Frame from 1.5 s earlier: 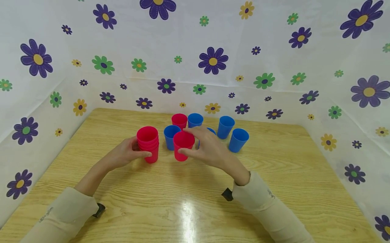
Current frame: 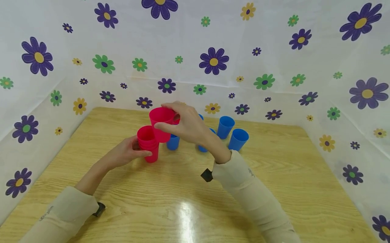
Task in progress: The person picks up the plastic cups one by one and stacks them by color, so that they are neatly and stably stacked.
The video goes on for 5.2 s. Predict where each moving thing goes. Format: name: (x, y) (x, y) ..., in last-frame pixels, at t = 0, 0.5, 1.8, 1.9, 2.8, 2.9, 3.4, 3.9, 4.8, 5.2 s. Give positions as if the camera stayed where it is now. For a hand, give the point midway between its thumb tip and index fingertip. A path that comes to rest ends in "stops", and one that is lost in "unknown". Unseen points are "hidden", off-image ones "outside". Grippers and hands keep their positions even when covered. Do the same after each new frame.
red plastic cup: (162, 124) (151, 116) (147, 132) stops
red plastic cup: (179, 122) (179, 122) (179, 122) (179, 122) (179, 122) (179, 122) (179, 122) (179, 122) (180, 113) (183, 110)
right hand: (162, 116) (151, 109) (169, 115) (172, 115) (186, 112) (185, 113) (180, 117) (179, 118) (180, 108) (182, 104)

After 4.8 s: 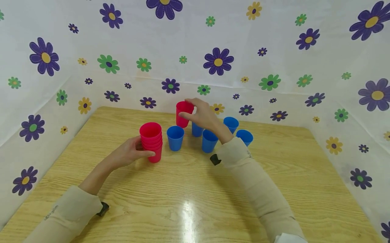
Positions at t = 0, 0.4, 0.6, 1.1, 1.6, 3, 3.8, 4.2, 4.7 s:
red plastic cup: (184, 114) (187, 111) (189, 110) (193, 119) (197, 131) (172, 124) (156, 114) (148, 117) (146, 123)
right hand: (184, 108) (186, 104) (188, 104) (192, 112) (196, 123) (170, 117) (154, 105) (146, 108) (146, 117)

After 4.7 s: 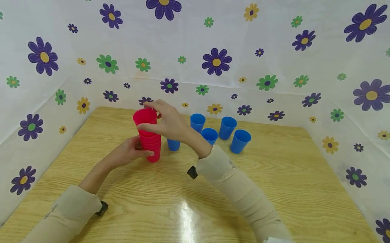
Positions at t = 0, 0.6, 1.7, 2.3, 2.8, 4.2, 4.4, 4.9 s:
stack of red plastic cups: (152, 149) (152, 148) (151, 137) (150, 128) (147, 124) stops
red plastic cup: (146, 122) (150, 127) (149, 115) (147, 107) (144, 103) stops
blue plastic cup: (240, 141) (240, 141) (240, 141) (240, 141) (240, 141) (243, 142) (243, 144) (246, 150)
left hand: (156, 146) (157, 145) (156, 132) (154, 124) (151, 121) (153, 137) (158, 138) (168, 130)
right hand: (146, 116) (163, 126) (216, 150) (237, 152) (247, 144) (239, 136) (239, 138) (240, 143)

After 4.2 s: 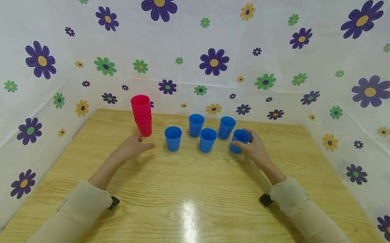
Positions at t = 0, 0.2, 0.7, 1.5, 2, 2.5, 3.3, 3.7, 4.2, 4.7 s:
blue plastic cup: (239, 141) (240, 143) (242, 148) (242, 155) (243, 155) (243, 156) (243, 156) (243, 156) (242, 159) (241, 160)
blue plastic cup: (173, 138) (173, 138) (173, 138) (173, 138) (174, 139) (181, 143) (207, 143) (223, 140) (240, 136) (246, 138)
left hand: (151, 139) (157, 139) (167, 130) (173, 130) (176, 132) (183, 135) (209, 135) (225, 132) (242, 128) (248, 130)
right hand: (238, 135) (238, 137) (239, 143) (240, 150) stops

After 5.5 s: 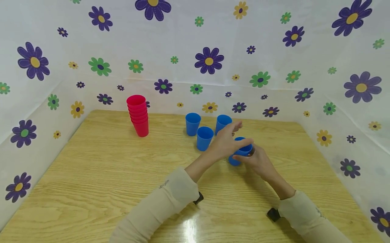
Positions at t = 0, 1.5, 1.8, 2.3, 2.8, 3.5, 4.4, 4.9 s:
blue plastic cup: (204, 138) (204, 138) (205, 138) (206, 138) (207, 141) (208, 143) (221, 139) (230, 135)
left hand: (246, 129) (205, 132) (205, 133) (206, 132) (208, 135) (209, 134) (221, 130) (231, 127)

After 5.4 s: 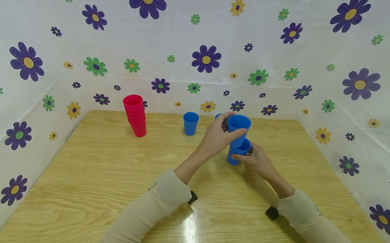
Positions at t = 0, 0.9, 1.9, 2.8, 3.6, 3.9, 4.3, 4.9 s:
blue plastic cup: (238, 131) (246, 133) (242, 142) hidden (242, 142) stops
left hand: (239, 121) (247, 124) (237, 123) (195, 112) (187, 113) (191, 116) stops

